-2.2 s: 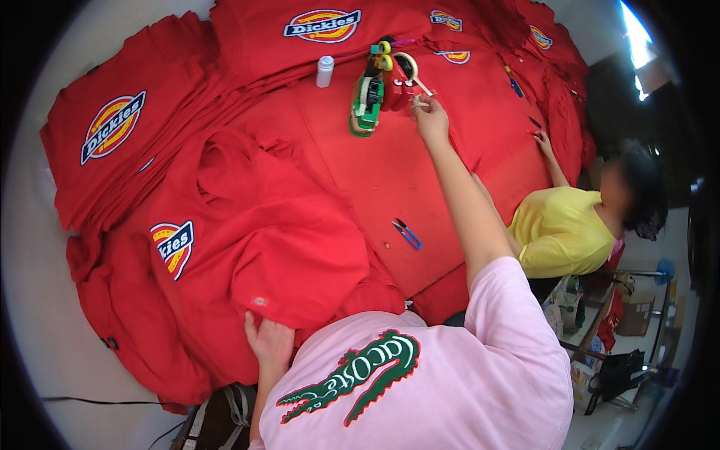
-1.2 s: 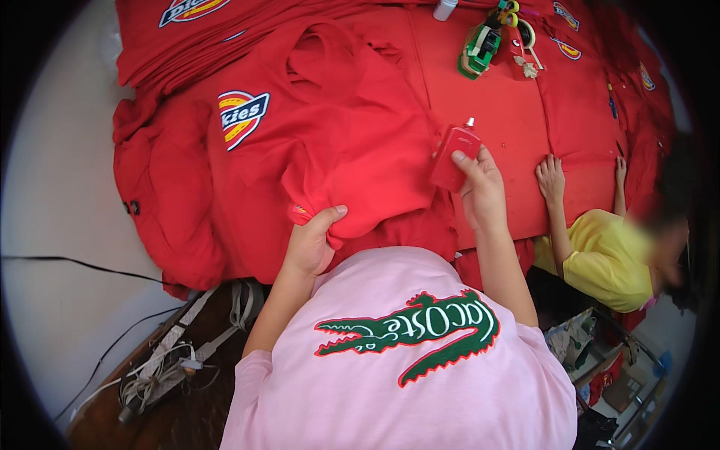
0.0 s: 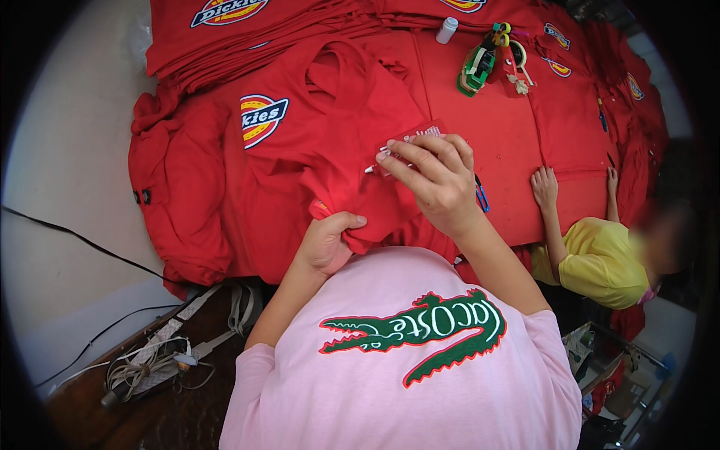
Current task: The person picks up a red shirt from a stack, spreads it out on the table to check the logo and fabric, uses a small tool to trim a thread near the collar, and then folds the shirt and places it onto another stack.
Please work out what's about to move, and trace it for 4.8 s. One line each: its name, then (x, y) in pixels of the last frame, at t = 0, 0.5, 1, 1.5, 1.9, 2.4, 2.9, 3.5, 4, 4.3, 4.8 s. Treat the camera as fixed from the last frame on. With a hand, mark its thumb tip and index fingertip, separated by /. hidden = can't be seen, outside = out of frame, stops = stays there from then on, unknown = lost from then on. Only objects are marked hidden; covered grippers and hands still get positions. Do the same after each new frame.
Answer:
red Dickies logo shirt: (333, 144) (334, 144) (333, 143) (334, 144) (337, 143) (340, 144) (371, 165) (398, 159) (330, 140) (333, 143) (346, 142)
small red can with white nozzle: (412, 148) (408, 164) (403, 166) (408, 146) (407, 164) (429, 169) (484, 147) stops
left hand: (361, 220)/(370, 181) (361, 224)/(372, 179) (358, 226)/(373, 181) (360, 231)/(372, 192) (362, 231)/(373, 191) (356, 213)/(364, 185) (283, 163)/(293, 149) (393, 190)/(399, 167) (347, 170)/(352, 168) (351, 162)/(361, 169) (350, 151)/(371, 150)
right hand: (402, 177)/(386, 160) (399, 196)/(383, 181) (396, 197)/(379, 182) (398, 174)/(383, 158) (401, 185)/(387, 171) (432, 174)/(426, 161) (476, 148)/(490, 141) (414, 205)/(403, 167) (335, 225)/(358, 226) (343, 220)/(356, 221) (387, 138)/(379, 154)

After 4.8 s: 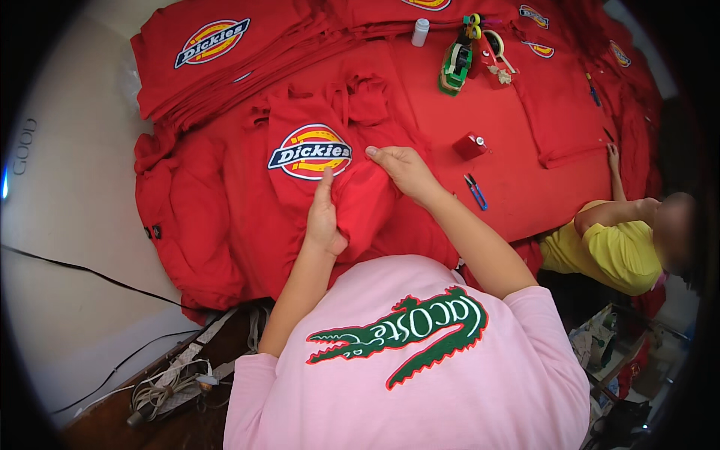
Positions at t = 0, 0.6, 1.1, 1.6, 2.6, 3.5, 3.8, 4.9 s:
red Dickies logo shirt: (332, 163) (317, 170) (319, 170) (318, 170) (320, 172) (319, 172) (323, 164) (333, 168)
left hand: (335, 172)/(356, 167) (343, 173)/(347, 172) (343, 178)/(354, 171) (341, 180)/(352, 176) (350, 171)/(361, 166) (348, 182)/(362, 181) (328, 174)/(342, 169) (335, 178)/(332, 162)
right hand: (370, 152)/(366, 169) (327, 207)/(348, 206) (338, 177)/(352, 179) (337, 180)/(350, 182) (344, 166)/(341, 155) (347, 168)/(330, 152) (352, 155)/(342, 151) (370, 124)/(356, 138)

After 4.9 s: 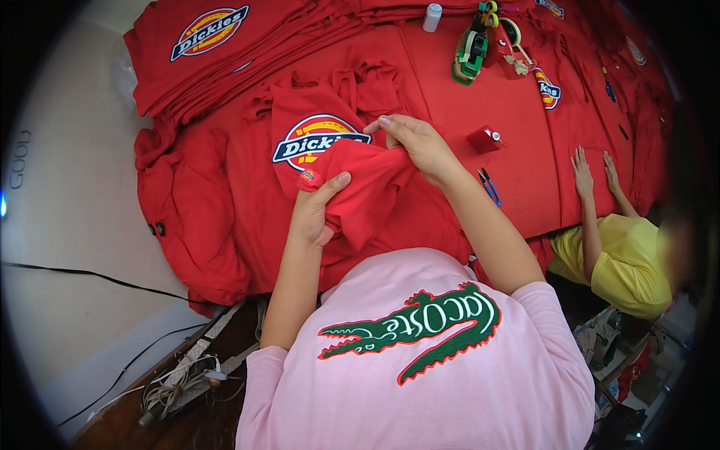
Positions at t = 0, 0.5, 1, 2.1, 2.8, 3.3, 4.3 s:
red Dickies logo shirt: (343, 163) (324, 165) (327, 162) (345, 164) (334, 150) (410, 441) (365, 176)
left hand: (345, 175)/(342, 156) (351, 155)/(364, 150) (362, 163)/(375, 164) (339, 170)/(354, 164) (379, 227)/(351, 168) outside/(91, 414) (298, 260)/(280, 253)
right hand: (383, 117)/(367, 131) (337, 186)/(352, 184) (348, 175)/(360, 176) (478, 155)/(511, 148) (392, 150)/(385, 119) (613, 432)/(622, 435) (516, 233)/(507, 222)

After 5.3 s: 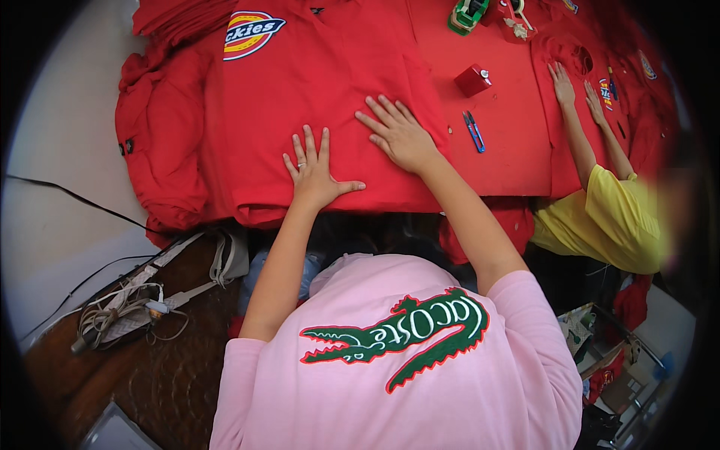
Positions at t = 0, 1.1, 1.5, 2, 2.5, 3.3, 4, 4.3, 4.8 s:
right hand: (371, 138)/(357, 114) (383, 153)/(369, 149) (383, 160)/(365, 143) (393, 203)/(389, 192) (366, 191)/(359, 165) (374, 212)/(368, 183) (485, 158)/(491, 143) (505, 110)/(505, 110) (540, 56)/(539, 55)

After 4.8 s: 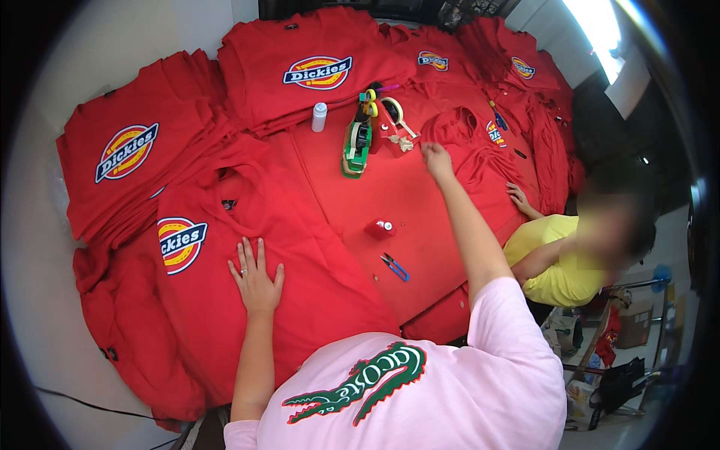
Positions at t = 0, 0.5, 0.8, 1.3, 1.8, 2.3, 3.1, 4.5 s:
red Dickies logo shirt: (276, 270) (276, 270) (276, 270) (276, 270) (276, 270) (276, 270) (276, 270) (238, 310)
small piece of masking tape: hidden (410, 126) (415, 132) (413, 136) (348, 251) (323, 319) (322, 316) hidden
right hand: (427, 149)/(425, 147) (412, 129)/(414, 130) (417, 134)/(421, 122) (420, 141)/(426, 132) (358, 245)/(369, 232) (325, 316)/(329, 304) (337, 314)/(342, 308) (493, 234)/(487, 229)

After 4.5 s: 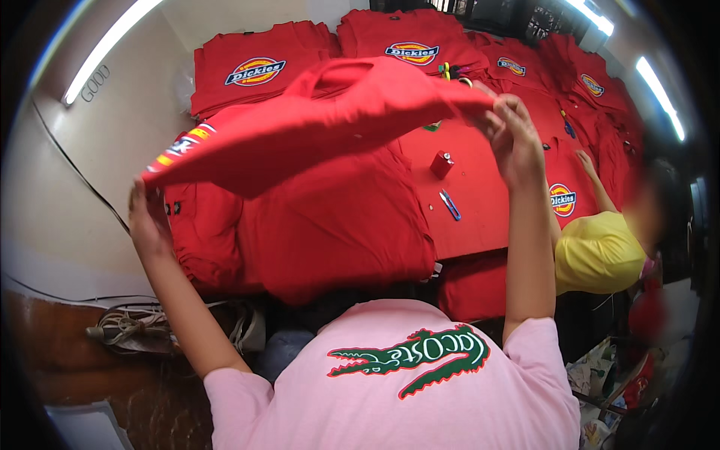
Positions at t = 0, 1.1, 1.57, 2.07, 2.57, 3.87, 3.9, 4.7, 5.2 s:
red Dickies logo shirt: (321, 124) (312, 246) (313, 254) (286, 165) (323, 217) (299, 213) (300, 212) (286, 213) (276, 185)
small piece of masking tape: hidden (321, 230) (323, 233) (300, 149) (341, 227) (323, 227) (324, 228) (296, 187) (289, 149)
left hand: (139, 185)/(148, 178) (281, 310)/(289, 302) (274, 266)/(286, 263) (235, 186)/(242, 178) (281, 237)/(283, 233) (301, 208)/(300, 200) (301, 208)/(301, 200) (275, 208)/(280, 202) (247, 168)/(250, 162)
right hand: (501, 106)/(497, 104) (318, 322)/(308, 312) (342, 231)/(348, 226) (328, 142)/(332, 136) (363, 219)/(369, 215) unknown

